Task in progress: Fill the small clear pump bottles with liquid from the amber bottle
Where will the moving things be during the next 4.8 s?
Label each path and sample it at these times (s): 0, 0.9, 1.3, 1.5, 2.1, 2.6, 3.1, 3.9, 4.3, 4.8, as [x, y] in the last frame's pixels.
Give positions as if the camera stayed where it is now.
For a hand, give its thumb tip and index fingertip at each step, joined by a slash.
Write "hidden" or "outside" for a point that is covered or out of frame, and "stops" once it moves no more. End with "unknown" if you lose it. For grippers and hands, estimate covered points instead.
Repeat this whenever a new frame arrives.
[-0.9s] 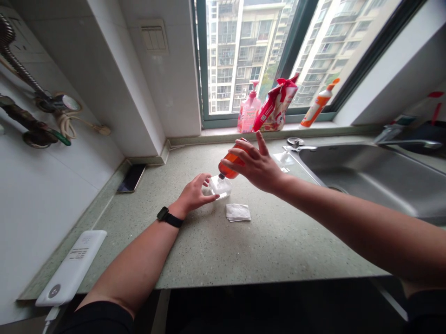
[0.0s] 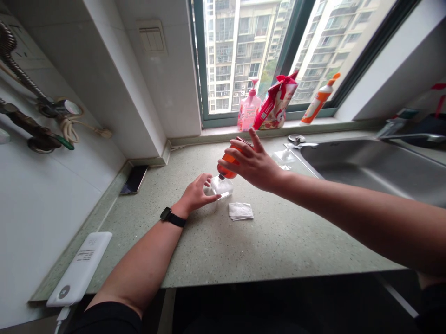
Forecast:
amber bottle: [230, 163] [227, 163] [227, 163] [227, 163] [227, 163] [229, 162] [237, 166] [250, 162] [253, 165] [250, 167]
right hand: [237, 164]/[221, 166] [231, 163]/[218, 167] [230, 164]/[218, 167] [230, 164]/[217, 167] [228, 164]/[217, 167] [234, 163]/[220, 164] [247, 168]/[230, 160] [247, 174]/[252, 155] [246, 172]/[254, 163] [246, 173]/[255, 159]

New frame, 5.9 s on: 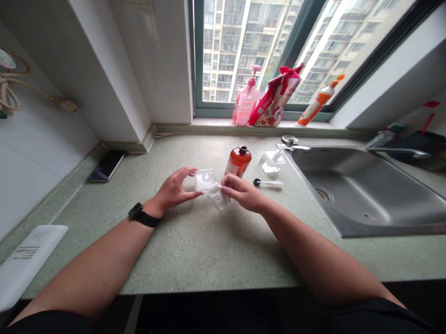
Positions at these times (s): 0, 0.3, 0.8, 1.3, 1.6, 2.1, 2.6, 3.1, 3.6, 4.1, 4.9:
small clear square bottle: [204, 181] [206, 181] [208, 187] [208, 190] [208, 190] [206, 188] [207, 184] [206, 182] stops
folded white tissue: [219, 197] [226, 176] [218, 184] [214, 185] [212, 187] [216, 183] [220, 183] [224, 185] [216, 213] stops
white pump head with tube: [272, 185] [272, 185] [272, 185] [272, 185] [272, 185] [272, 185] [272, 185] [272, 185] [272, 185] [272, 185] [284, 175]
left hand: [203, 194]/[199, 172] [204, 195]/[201, 173] [206, 197]/[205, 178] [205, 195]/[207, 180] [203, 196]/[208, 180] [205, 196]/[205, 178] [207, 197]/[203, 177] [205, 195]/[200, 175] stops
right hand: [220, 190]/[222, 190] [230, 174]/[228, 171] [222, 190]/[212, 184] [219, 192]/[209, 187] [219, 193]/[209, 190] [221, 190]/[210, 184] [219, 186]/[211, 184] [221, 183]/[218, 185] [217, 200]/[215, 196] [256, 173]/[256, 174] [278, 182]/[278, 177]

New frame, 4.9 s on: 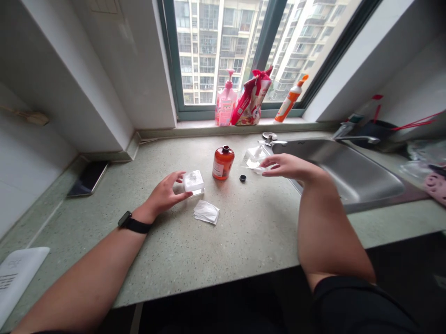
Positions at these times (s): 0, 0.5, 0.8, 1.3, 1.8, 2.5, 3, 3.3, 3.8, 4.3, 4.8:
white pump head with tube: [266, 169] [212, 151] [206, 159] [197, 170] [191, 175] stops
right hand: [260, 176]/[260, 171] [214, 155]/[216, 152] [207, 162]/[207, 159] [199, 175]/[196, 172] [194, 181]/[187, 175] [197, 179]/[187, 177] [196, 181]/[191, 178] [190, 182]/[194, 178] [191, 188]/[184, 170] [185, 168]/[184, 171] [188, 162]/[187, 162]

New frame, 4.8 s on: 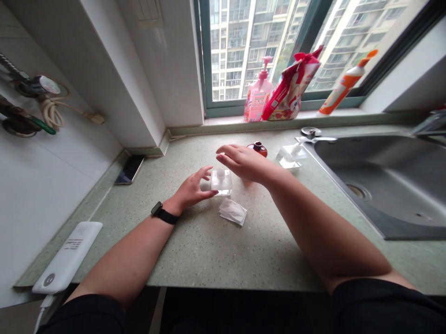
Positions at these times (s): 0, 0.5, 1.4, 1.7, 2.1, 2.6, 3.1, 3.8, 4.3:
small clear square bottle: [221, 184] [221, 184] [220, 184] [220, 184] [220, 185] [220, 185] [214, 178] [294, 154] [327, 170]
white pump head with tube: [221, 172] [221, 172] [219, 172] [219, 171] [220, 171] [218, 171] [216, 167] [296, 137] [329, 154]
left hand: [218, 194]/[214, 168] [218, 193]/[213, 167] [219, 193]/[213, 167] [219, 193]/[214, 168] [218, 193]/[213, 168] [218, 192]/[213, 167] [216, 188]/[205, 165] [210, 180]/[209, 165] [212, 180]/[211, 169]
right hand: [216, 158]/[215, 159] [218, 156]/[220, 163] [214, 165]/[209, 164] [217, 174]/[212, 165] [220, 177]/[217, 174] [219, 176]/[216, 175] [212, 172]/[215, 168] [281, 145]/[277, 142] [321, 161]/[317, 157]

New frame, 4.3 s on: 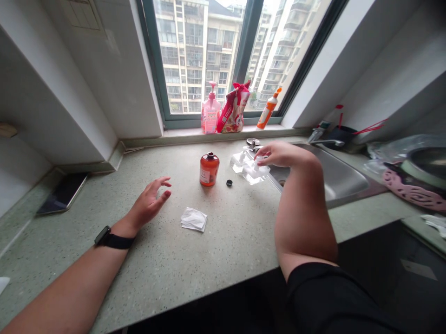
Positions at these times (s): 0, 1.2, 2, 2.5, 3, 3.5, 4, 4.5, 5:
amber bottle: [208, 170] [208, 170] [177, 178] [172, 182] stops
small clear square bottle: [255, 173] [242, 169] stops
small black bottle cap: [229, 183] [229, 183] [229, 183] [229, 183] [215, 173] [193, 156] [186, 164] stops
left hand: [171, 192]/[171, 180] [172, 193]/[173, 182] [179, 202]/[169, 174] [177, 197]/[169, 181] stops
right hand: [257, 165]/[255, 162] [246, 151]/[248, 146] [185, 186]/[182, 147] [209, 170]/[212, 169] unknown

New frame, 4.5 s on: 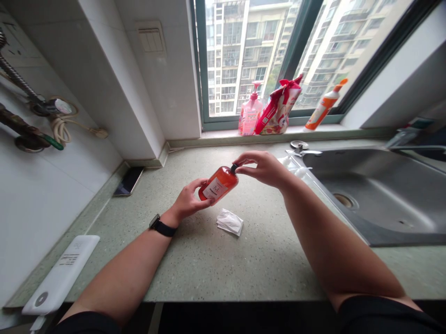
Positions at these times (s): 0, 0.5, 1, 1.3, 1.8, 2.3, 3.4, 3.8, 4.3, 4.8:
amber bottle: [219, 185] [217, 183] [221, 189] [218, 192] [218, 185] [214, 180] [214, 180] [215, 181] [248, 163] [261, 166]
small black bottle cap: [234, 168] [233, 169] [237, 169] [237, 172] [237, 173] [233, 170] [232, 169] [231, 168] [260, 147] [267, 150]
left hand: [215, 202]/[212, 183] [215, 198]/[210, 181] [213, 198]/[218, 192] [206, 195]/[217, 199] [215, 201]/[210, 181] [212, 194]/[205, 177] [213, 195]/[205, 177] [213, 196]/[205, 178] [208, 188]/[203, 172] [209, 189]/[207, 177]
right hand: [233, 171]/[233, 169] [236, 171]/[229, 167] [238, 171]/[232, 167] [238, 174]/[232, 169] [232, 170]/[243, 179] [233, 175]/[234, 171] [232, 171]/[231, 168] [231, 170]/[230, 170] [262, 147]/[258, 146] [266, 152]/[263, 151]

